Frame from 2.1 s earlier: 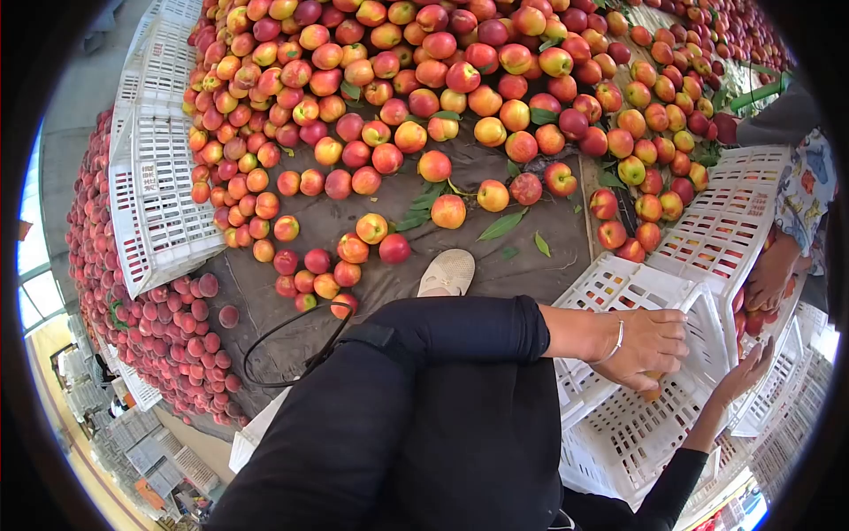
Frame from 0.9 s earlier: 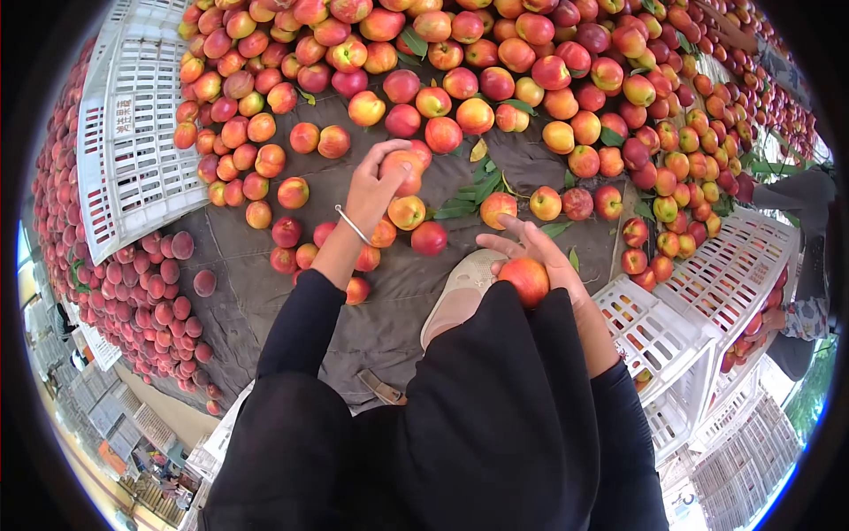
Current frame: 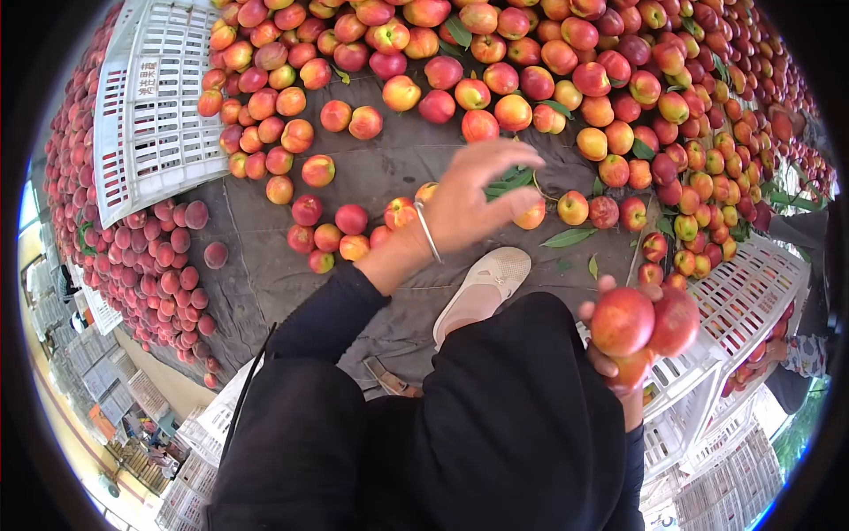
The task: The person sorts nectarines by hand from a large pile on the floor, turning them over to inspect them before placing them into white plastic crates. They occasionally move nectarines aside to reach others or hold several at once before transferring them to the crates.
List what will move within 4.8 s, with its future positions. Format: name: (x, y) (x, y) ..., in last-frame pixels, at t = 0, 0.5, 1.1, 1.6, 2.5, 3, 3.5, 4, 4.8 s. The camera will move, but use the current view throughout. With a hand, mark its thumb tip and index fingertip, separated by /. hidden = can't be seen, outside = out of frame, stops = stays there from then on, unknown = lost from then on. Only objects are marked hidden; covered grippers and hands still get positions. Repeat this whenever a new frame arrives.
orange-red nectarine: (629, 365) (634, 446) hidden hidden hidden hidden hidden hidden hidden
pinkish-orange nectarine: (671, 320) (662, 432) hidden hidden hidden hidden hidden hidden hidden
red nectarine: (622, 320) (650, 422) hidden hidden hidden hidden hidden hidden hidden
orange-yellow nectarine: (336, 115) (401, 134) (585, 216) (614, 318) (674, 424) hidden hidden hidden hidden
red-yellow nectarine: (365, 122) (368, 118) (598, 258) (622, 268) (718, 400) hidden hidden hidden hidden
dark red nectarine: (352, 219) (352, 219) (352, 219) (355, 215) (688, 389) hidden hidden hidden hidden
orange-red nectarine: (382, 239) (382, 239) (382, 239) (382, 239) (382, 239) (390, 241) (515, 254) (551, 280) (568, 312)
green and red nectarine: (321, 262) (321, 262) (321, 262) (321, 262) (321, 262) (321, 262) (321, 262) (316, 256) (561, 265)
left hand: (532, 202)/(535, 165) (379, 136)/(357, 105) (594, 293)/(606, 223) (366, 214)/(357, 186) (370, 182)/(375, 173) (404, 249)/(390, 225) (527, 247)/(540, 233) (324, 236)/(305, 242) (277, 143)/(258, 146)
right hand: (687, 307)/(657, 291) (671, 436)/(668, 408) (707, 391)/(687, 346) (651, 263)/(608, 232) (726, 396)/(719, 394) (632, 416)/(627, 402) (703, 423)/(700, 379) (576, 238)/(544, 247) (590, 254)/(546, 233)

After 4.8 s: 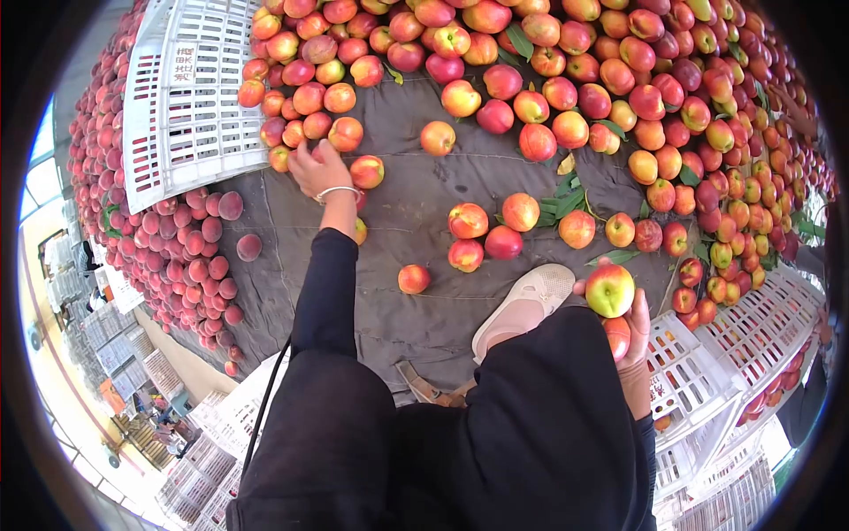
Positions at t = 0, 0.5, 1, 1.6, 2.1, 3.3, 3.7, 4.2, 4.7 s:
orange-red nectarine: (613, 337) (598, 333) (605, 334) (668, 477) (620, 454) hidden hidden hidden hidden
green and red nectarine: (609, 289) (599, 281) (618, 280) (717, 471) (639, 482) hidden hidden hidden hidden
left hand: (324, 140)/(303, 142) (410, 110)/(399, 91) (335, 42)/(318, 26) (368, 93)/(361, 75) (424, 234)/(425, 214) outside unknown
right hand: (642, 284)/(600, 258) (637, 276)/(581, 254) (650, 279)/(598, 257) (711, 465)/(716, 433) (647, 464)/(644, 438) outside outside outside (701, 530)/outside

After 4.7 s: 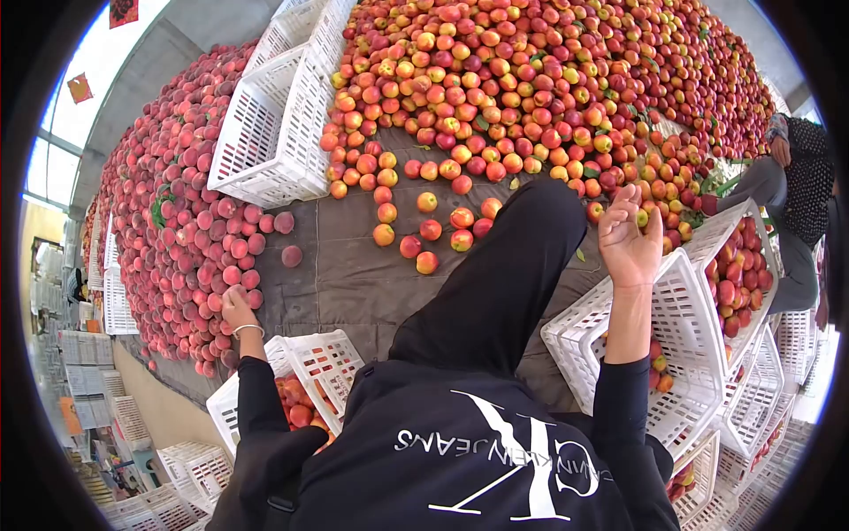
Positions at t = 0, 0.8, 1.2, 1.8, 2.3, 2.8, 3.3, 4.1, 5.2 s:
yellow-orange nectarine: (426, 202) (438, 185) (517, 185) (530, 191) (550, 180) (553, 179) (622, 186) hidden hidden
red nectarine: (460, 185) (460, 185) (460, 185) (507, 222) (550, 202) (554, 206) (628, 204) (650, 341) (711, 377)
yellow-red nectarine: hidden hidden hidden hidden (496, 172) (531, 189) (601, 179) hidden hidden
mottled orange nectarine: hidden hidden hidden hidden hidden (510, 147) (491, 214) (562, 173) (731, 377)
left hand: (231, 289)/(238, 285) (437, 207)/(422, 188) (473, 180)/(468, 164) (495, 162)/(494, 155) (504, 169)/(496, 168) (516, 151)/(513, 139) (490, 199)/(497, 208) (549, 133)/(577, 136) (630, 303)/(636, 282)
right hand: (656, 207)/(641, 187) (548, 179)/(536, 178) (527, 188)/(512, 194) (528, 193)/(508, 202) (568, 179)/(540, 176) (573, 184)/(541, 178) (649, 195)/(618, 170) (665, 362)/(653, 338) (730, 395)/(737, 371)

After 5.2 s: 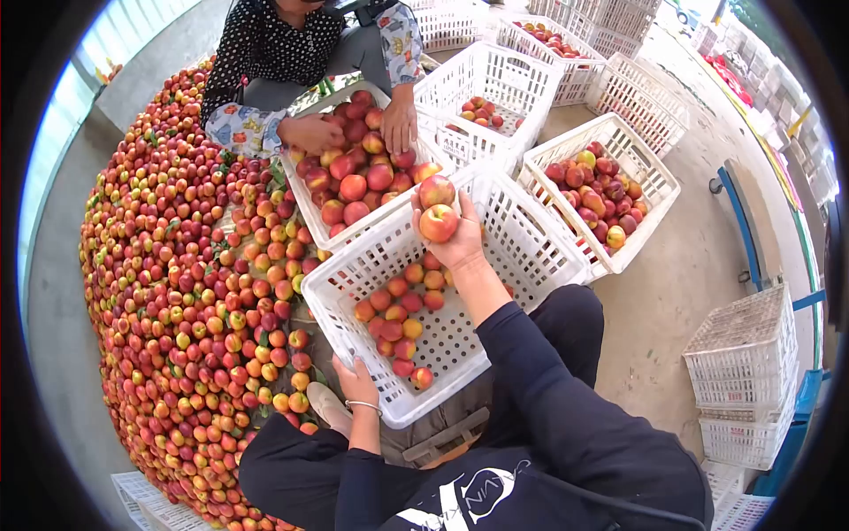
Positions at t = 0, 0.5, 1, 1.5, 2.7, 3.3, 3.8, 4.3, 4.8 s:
red nectarine: (439, 223) (473, 131) (501, 111) hidden hidden hidden hidden hidden hidden
mottled orange nectarine: (436, 192) (478, 117) hidden hidden hidden hidden hidden hidden hidden
small orange-red nectarine: hidden hidden hidden hidden (308, 513) (302, 455) (291, 452) (292, 427) (291, 298)
orange-red nectarine: hidden hidden hidden hidden (284, 523) (283, 520) (270, 480) (281, 419) (273, 273)
left hand: (356, 358)/(337, 345) (355, 361)/(342, 348) (354, 360)/(340, 350) (357, 353)/(338, 351) (308, 507)/(304, 516) (286, 515)/(273, 521) (265, 488)/(264, 478) outside (277, 510)/(268, 517)
right hand: (460, 188)/(429, 183) (493, 115)/(472, 111) (520, 110)/(506, 103) (376, 212)/(352, 219) (256, 395)/(255, 403) (286, 443)/(294, 451) (270, 443)/(281, 449) (274, 409)/(281, 423) (272, 267)/(274, 275)

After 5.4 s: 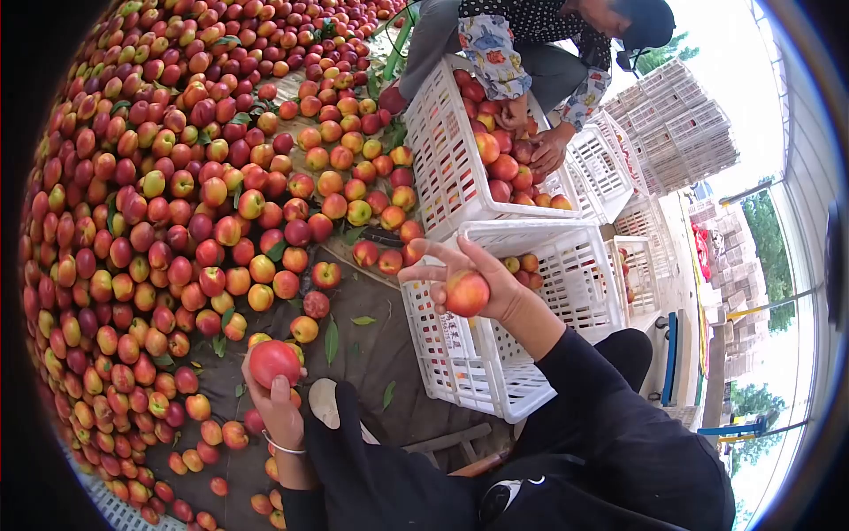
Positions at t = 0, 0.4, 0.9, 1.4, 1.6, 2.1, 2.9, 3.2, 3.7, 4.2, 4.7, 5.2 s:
small orange-red nectarine: (466, 292) (489, 254) (404, 257) (311, 417) (328, 400) (282, 348) (296, 399) (303, 387) (316, 396) (313, 395) (316, 405) (313, 413)
red nectarine: (275, 364) (470, 207) hidden hidden hidden hidden hidden hidden hidden hidden hidden hidden
small orange-red nectarine: (219, 487) (219, 487) (214, 482) (287, 422) (300, 393) (279, 326) hidden hidden hidden hidden hidden hidden
left hand: (281, 376)/(262, 345) (285, 375)/(270, 354) (222, 476)/(201, 477) (213, 424)/(201, 415) (174, 403)/(145, 410) (204, 410)/(189, 403) (215, 387)/(187, 377) (193, 386)/(169, 376) (204, 432)/(179, 425) (171, 398)/(150, 388) (197, 413)/(181, 405) (180, 419)/(172, 410)
right hand: (463, 233)/(415, 244) (500, 201)/(450, 201) (389, 221)/(361, 217) (273, 404)/(278, 418) (295, 373)/(288, 395) (283, 309)/(272, 323) (278, 378)/(279, 384) (286, 370)/(284, 365) (299, 380)/(294, 377) (298, 380)/(294, 376) (298, 398)/(290, 390) (276, 390)/(273, 412)

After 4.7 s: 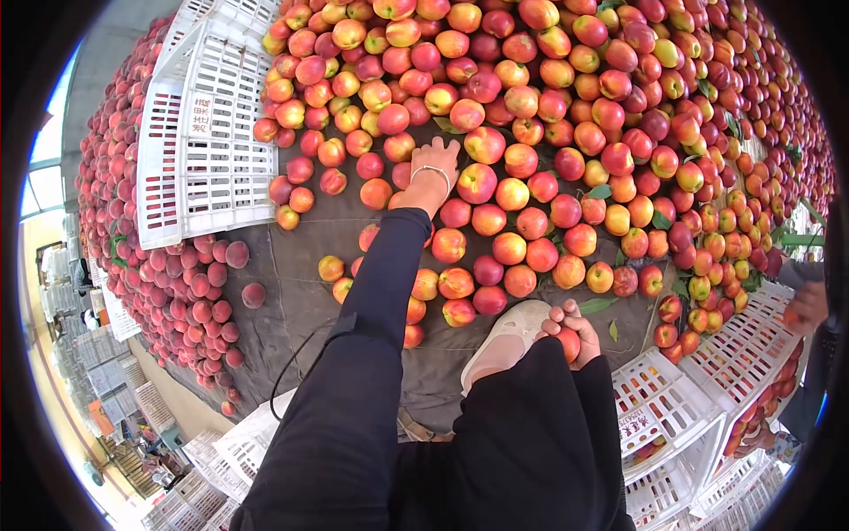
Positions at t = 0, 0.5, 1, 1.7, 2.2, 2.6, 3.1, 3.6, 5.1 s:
red and green nectarine: hidden hidden hidden (533, 316) (575, 311) (578, 303) (595, 310) (600, 315) hidden
red nectarine: hidden hidden hidden hidden hidden hidden (442, 136) (560, 320) hidden
left hand: (451, 170)/(450, 148) (474, 168)/(473, 151) (456, 222)/(458, 192) (440, 191)/(439, 178) (476, 171)/(477, 153) (546, 128)/(559, 94) (455, 151)/(441, 115) (540, 172)/(539, 148) outside
right hand: (568, 321)/(572, 308) (569, 293)/(531, 288) (576, 285)/(549, 276) (558, 302)/(522, 299) (600, 302)/(566, 297) (603, 297)/(570, 287) (619, 306)/(588, 292) (625, 307)/(579, 296) outside

